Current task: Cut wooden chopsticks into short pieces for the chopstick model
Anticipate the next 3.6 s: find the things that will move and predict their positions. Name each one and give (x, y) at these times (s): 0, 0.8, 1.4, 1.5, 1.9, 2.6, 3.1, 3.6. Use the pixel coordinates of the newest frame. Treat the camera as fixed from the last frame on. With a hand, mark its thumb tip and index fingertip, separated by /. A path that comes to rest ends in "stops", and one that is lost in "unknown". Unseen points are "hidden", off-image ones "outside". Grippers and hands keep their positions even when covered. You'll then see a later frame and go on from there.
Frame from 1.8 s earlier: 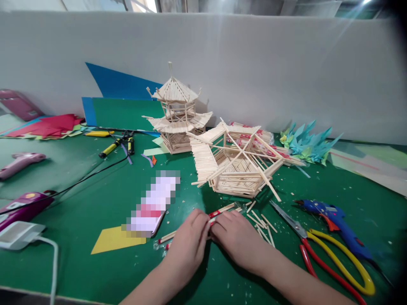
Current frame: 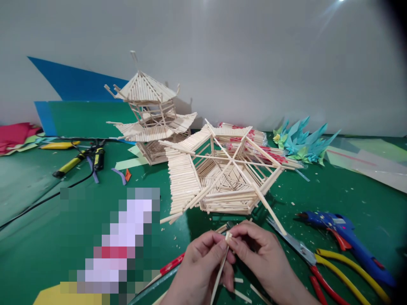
bare wooden chopstick: (219, 274) (215, 283) (225, 282) (225, 280) (225, 279) (231, 268) (217, 268) (226, 272)
short wooden chopstick piece: (227, 239) (225, 244) (235, 245) (236, 244) (236, 242) (241, 242) (260, 265) (249, 286)
left hand: (232, 239)/(230, 250) (234, 243)/(231, 259) (239, 250)/(244, 264) (239, 251)/(244, 264) (238, 251)/(242, 262) (240, 259)/(239, 269) (229, 249)/(230, 254) (238, 257)/(241, 265)
right hand: (229, 240)/(226, 241) (227, 239)/(229, 248) (240, 225)/(242, 233) (240, 225)/(242, 231) (242, 225)/(242, 231) (244, 225)/(244, 231) (255, 233)/(261, 248) (334, 278)/(326, 260)

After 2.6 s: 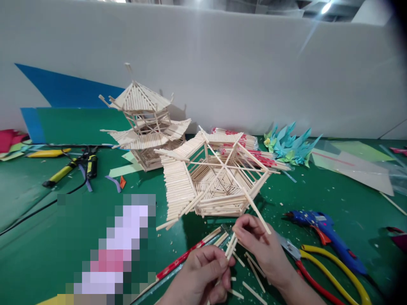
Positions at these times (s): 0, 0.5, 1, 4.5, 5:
bare wooden chopstick: (222, 267) (211, 262) (219, 264) outside (246, 299)
short wooden chopstick piece: (230, 244) (246, 265) (237, 290) stops
left hand: (232, 259)/(231, 268) (221, 250)/(223, 255) (230, 257)/(232, 265) outside outside
right hand: (236, 228)/(236, 233) (246, 234)/(251, 248) (315, 270)/(309, 255) unknown

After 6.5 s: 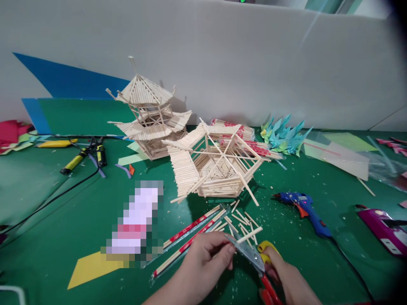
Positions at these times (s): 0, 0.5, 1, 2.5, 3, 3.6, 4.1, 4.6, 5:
scissors with red and yellow handles: (263, 267) (261, 269) (280, 235) stops
bare wooden chopstick: (233, 244) (233, 249) (210, 232) (198, 263) (215, 254) (219, 242) (220, 241) (218, 253) (218, 253)
short wooden chopstick piece: hidden hidden hidden hidden (222, 240) (231, 237) stops
left hand: (241, 247)/(245, 261) (239, 252)/(240, 264) (218, 230)/(219, 238) (215, 258)/(214, 283) (227, 226)/(233, 224) (228, 233)/(238, 222) (230, 233)/(236, 218) (233, 232)/(236, 250) (233, 232)/(236, 250)
right hand: (257, 285)/(252, 259) (253, 288)/(250, 261) (284, 249)/(286, 229) unknown

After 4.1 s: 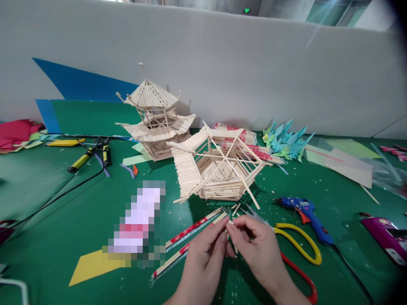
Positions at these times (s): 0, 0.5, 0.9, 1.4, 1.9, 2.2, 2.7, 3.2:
bare wooden chopstick: (221, 242) (219, 254) (218, 254) (222, 245) (223, 244) (223, 243) (197, 226) (198, 227)
short wooden chopstick piece: (233, 239) (233, 239) (232, 239) (231, 227) stops
left hand: (231, 235)/(237, 220) (234, 234)/(237, 252) (234, 233)/(237, 251) (227, 232)/(234, 243) (230, 234)/(236, 244) (230, 235)/(231, 250) (201, 230)/(206, 227) (204, 232)/(210, 225)
right hand: (227, 224)/(227, 237) (229, 224)/(229, 235) (229, 224)/(229, 235) (233, 213)/(235, 224) (233, 213)/(235, 224) (232, 213)/(234, 224) (235, 222)/(240, 233) (245, 226)/(247, 234)

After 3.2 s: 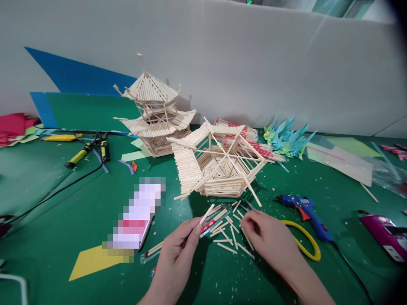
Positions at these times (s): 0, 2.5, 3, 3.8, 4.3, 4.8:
scissors with red and yellow handles: (286, 228) hidden hidden (259, 272) (259, 271) (257, 265)
bare wooden chopstick: (199, 224) (226, 240) (230, 250) (234, 249) (235, 251) (234, 243)
left hand: (205, 229)/(211, 223) (225, 246)/(234, 257) (226, 257)/(236, 271) (236, 253)/(244, 271) (238, 256)/(240, 272) (237, 248)/(243, 261)

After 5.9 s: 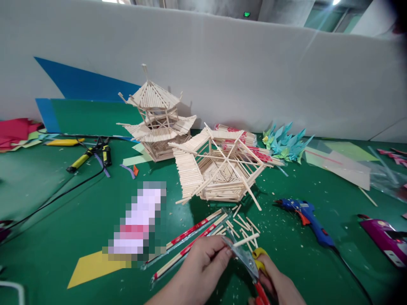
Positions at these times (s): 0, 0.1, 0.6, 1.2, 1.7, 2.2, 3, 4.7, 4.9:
scissors with red and yellow handles: (256, 274) (257, 274) (257, 273) (257, 273) (257, 279) (256, 274) (276, 274) (288, 245) (288, 245)
bare wooden chopstick: (234, 246) (235, 250) (235, 244) (234, 245) (233, 257) (233, 245) (173, 234) (214, 260) (222, 246)
left hand: (239, 249)/(242, 266) (239, 255)/(240, 272) (238, 247)/(244, 261) (239, 249)/(243, 264) (235, 267)/(233, 278) (235, 249)/(241, 263) (189, 250)/(194, 248) (222, 257)/(228, 272) (231, 238)/(237, 248)
right hand: (254, 273)/(249, 270) (254, 280)/(250, 270) (253, 290)/(248, 265) (257, 297)/(250, 267) (257, 299)/(251, 266) (251, 295)/(247, 266) (279, 287)/(266, 268) unknown

